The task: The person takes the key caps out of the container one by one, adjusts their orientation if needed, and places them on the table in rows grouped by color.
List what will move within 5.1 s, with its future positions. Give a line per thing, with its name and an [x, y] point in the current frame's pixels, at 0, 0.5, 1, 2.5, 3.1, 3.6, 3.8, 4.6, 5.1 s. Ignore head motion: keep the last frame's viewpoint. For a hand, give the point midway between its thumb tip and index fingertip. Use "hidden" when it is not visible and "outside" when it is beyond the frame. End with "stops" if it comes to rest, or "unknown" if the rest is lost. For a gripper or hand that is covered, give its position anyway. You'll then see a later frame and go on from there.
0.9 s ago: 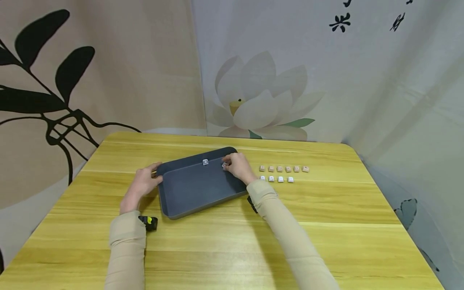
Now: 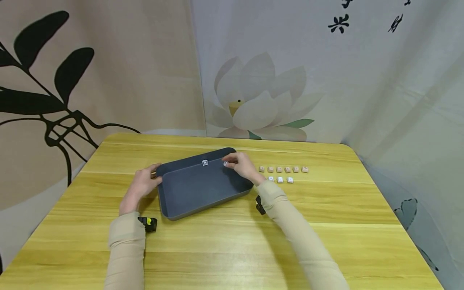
white key cap: [226, 164] [239, 159] [259, 160] [300, 177] [298, 178] stops
right hand: [220, 161] [235, 156] [253, 159] [296, 177] [294, 179] [295, 177] [294, 171] [237, 154] [210, 158]

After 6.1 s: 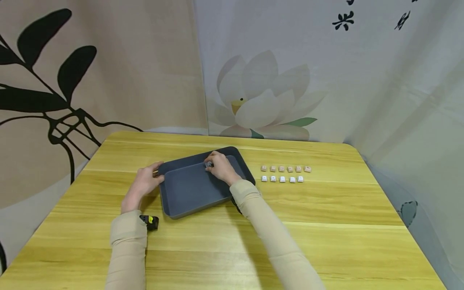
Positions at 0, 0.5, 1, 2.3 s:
white key cap: [209, 164] [211, 166] [214, 162] [300, 169]
right hand: [201, 166] [204, 165] [209, 162] [295, 168]

